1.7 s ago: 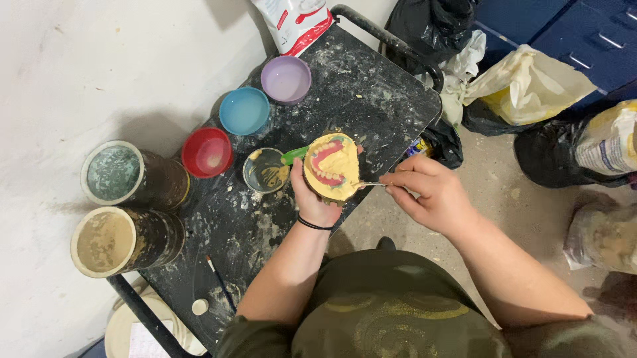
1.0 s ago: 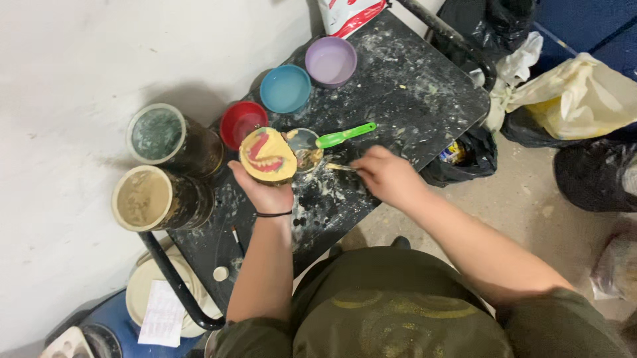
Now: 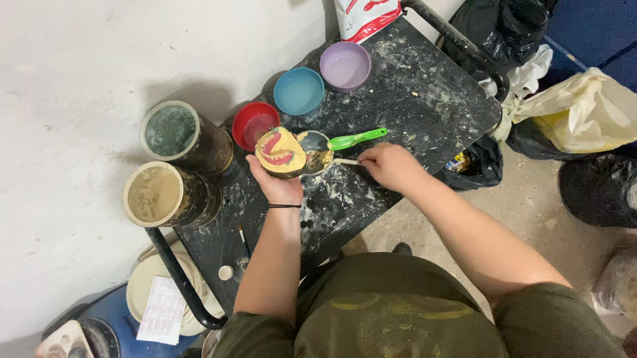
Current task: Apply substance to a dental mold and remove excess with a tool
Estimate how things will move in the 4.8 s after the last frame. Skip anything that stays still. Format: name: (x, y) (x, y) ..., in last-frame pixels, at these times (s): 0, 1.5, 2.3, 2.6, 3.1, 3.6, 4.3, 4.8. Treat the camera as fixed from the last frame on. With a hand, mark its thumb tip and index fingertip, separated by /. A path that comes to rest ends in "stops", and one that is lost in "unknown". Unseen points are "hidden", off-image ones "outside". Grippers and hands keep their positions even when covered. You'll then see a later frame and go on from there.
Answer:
yellow dental mold with pink denture: (281, 153) (333, 147) (355, 147) (346, 148) (280, 153) (282, 152) (314, 154) (380, 152)
thin metal dental spatula: (364, 163) (394, 184) (418, 179) (425, 175) (352, 172) (355, 163) (381, 168) (450, 153)
left hand: (251, 155)/(267, 134) (298, 151)/(316, 124) (349, 165)/(312, 124) (367, 171)/(312, 129) (275, 167)/(251, 140) (272, 158)/(257, 142) (328, 170)/(283, 142) (412, 183)/(376, 140)
right hand: (361, 163)/(360, 160) (395, 185)/(388, 178) (420, 181)/(416, 173) (424, 182)/(421, 175) (348, 177)/(343, 167) (360, 168)/(349, 162) (377, 160)/(369, 170) (452, 142)/(437, 155)

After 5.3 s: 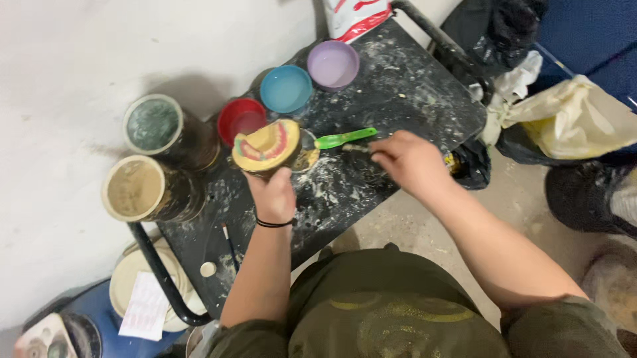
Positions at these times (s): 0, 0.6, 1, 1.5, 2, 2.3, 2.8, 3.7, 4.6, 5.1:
yellow dental mold with pink denture: (267, 148) (269, 160) (271, 160) (272, 159) (289, 155) (338, 157) (353, 159) (355, 164) stops
thin metal dental spatula: (376, 151) (332, 154) (333, 156) (336, 157) (359, 166) (378, 172) (402, 177) (413, 183) (420, 180) (420, 178)
left hand: (298, 169)/(246, 137) (287, 170)/(250, 159) (288, 170)/(254, 161) (288, 170)/(254, 160) (314, 172)/(269, 149) (364, 182)/(324, 146) (373, 188)/(328, 145) (377, 194)/(325, 148) (375, 194)/(325, 146) (380, 193)/(334, 148)
right hand: (372, 156)/(372, 149) (330, 157)/(330, 161) (331, 157)/(329, 160) (331, 165)/(333, 164) (356, 168)/(351, 161) (383, 174)/(375, 168) (409, 180)/(404, 176) (413, 180)/(407, 178) (424, 177)/(418, 176) (426, 182)/(416, 171)

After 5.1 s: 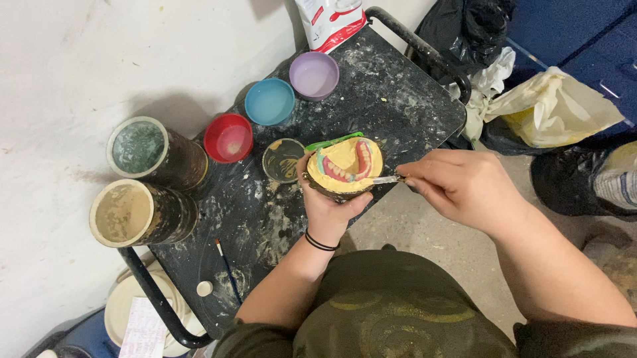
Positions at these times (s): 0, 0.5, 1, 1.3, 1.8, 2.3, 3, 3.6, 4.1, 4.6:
thin metal dental spatula: (403, 178) (398, 179) (394, 181) (394, 185) (398, 185) (401, 193) (410, 196) (419, 183) (423, 170) (425, 160)
left hand: (367, 195)/(318, 155) (373, 191)/(315, 152) (375, 191)/(314, 154) (375, 191)/(313, 156) (373, 195)/(312, 159) (375, 196)/(313, 160) (367, 207)/(310, 165) (366, 209)/(316, 164) (363, 203)/(314, 156) (357, 196)/(310, 158)
right hand: (409, 181)/(399, 171) (401, 180)/(395, 177) (403, 183)/(394, 181) (402, 186)/(394, 184) (409, 190)/(402, 186) (409, 194)/(401, 192) (416, 194)/(411, 192) (425, 184)/(417, 177) (430, 172)/(425, 169) (424, 162)/(413, 167)

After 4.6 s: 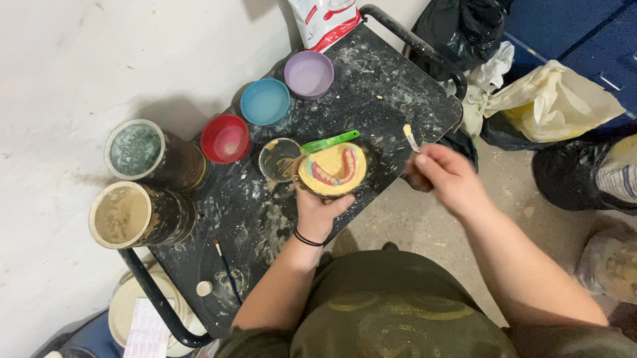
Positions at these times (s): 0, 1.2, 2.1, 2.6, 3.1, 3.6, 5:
yellow dental mold with pink denture: (331, 170) (361, 165) stops
thin metal dental spatula: (419, 157) (405, 157) (309, 170) (309, 178) (320, 174) (325, 183) (394, 138)
left hand: (352, 195)/(305, 157) (368, 183)/(337, 162) (300, 172)/(273, 132) (303, 173)/(272, 131) (306, 172)/(274, 132) (303, 170)/(274, 131) (329, 191)/(325, 172)
right hand: (418, 159)/(407, 164) (402, 146)/(395, 156) (319, 186)/(302, 170) (318, 178)/(308, 168) (327, 176)/(334, 174) (341, 196)/(326, 176) (400, 184)/(410, 187)

